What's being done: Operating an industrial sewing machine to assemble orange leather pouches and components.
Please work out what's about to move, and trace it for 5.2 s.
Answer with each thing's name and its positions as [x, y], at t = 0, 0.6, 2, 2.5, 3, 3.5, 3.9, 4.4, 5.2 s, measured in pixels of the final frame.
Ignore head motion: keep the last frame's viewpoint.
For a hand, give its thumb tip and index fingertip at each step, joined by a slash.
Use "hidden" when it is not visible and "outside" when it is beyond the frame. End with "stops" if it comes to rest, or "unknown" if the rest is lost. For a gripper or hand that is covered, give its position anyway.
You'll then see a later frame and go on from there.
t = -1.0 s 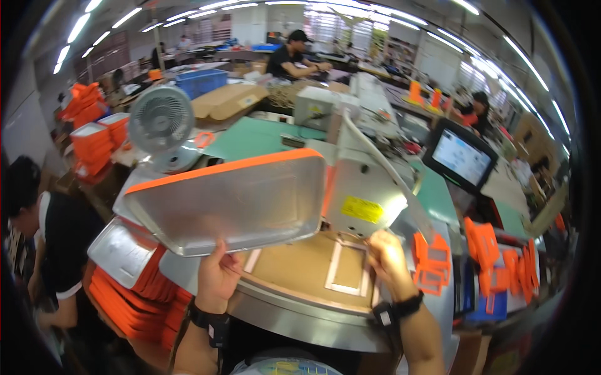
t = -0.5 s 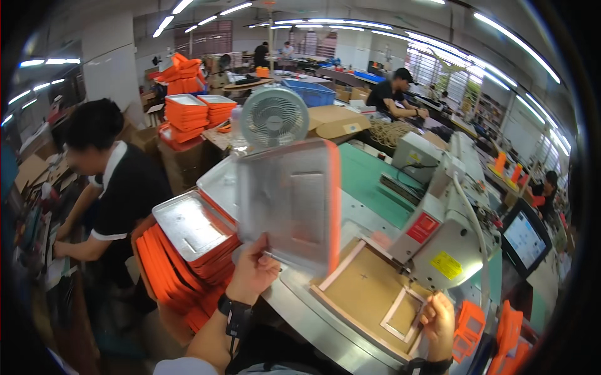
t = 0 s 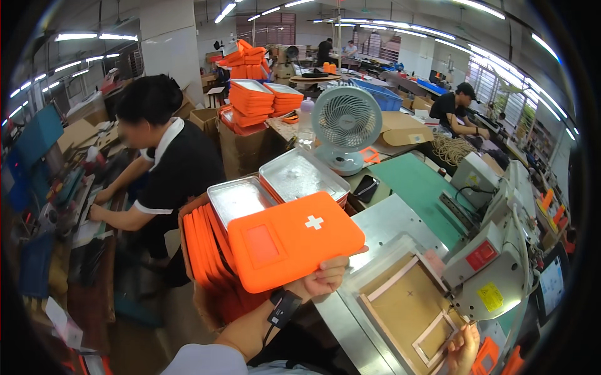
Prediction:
orange first-aid pouch shell with silver lining: [293, 241] [300, 241] [242, 201] [252, 209] stops
orange rectangular window frame piece: outside outside outside outside outside outside outside [441, 339] [439, 335]
left hand: [335, 246]/[365, 250] [344, 253]/[371, 251] [203, 193]/[190, 185] [229, 194]/[212, 178] [409, 338]/[429, 338] [408, 264]/[407, 272] [400, 276]/[410, 269] [412, 323]/[426, 323] [411, 343]/[433, 330]
right hand: [469, 323]/[466, 316] [469, 324]/[469, 329] [471, 324]/[467, 316] [445, 337]/[444, 340] [407, 352]/[412, 342] outside outside [436, 348]/[443, 340] [434, 348]/[445, 337]

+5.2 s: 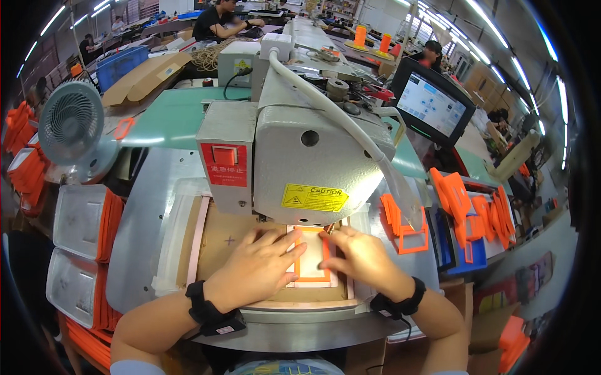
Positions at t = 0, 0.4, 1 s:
left hand: [293, 278]/[302, 248] [292, 278]/[301, 248] [299, 301]/[324, 283]
right hand: [327, 257]/[328, 237] [337, 247]/[327, 234] [330, 275]/[326, 235]

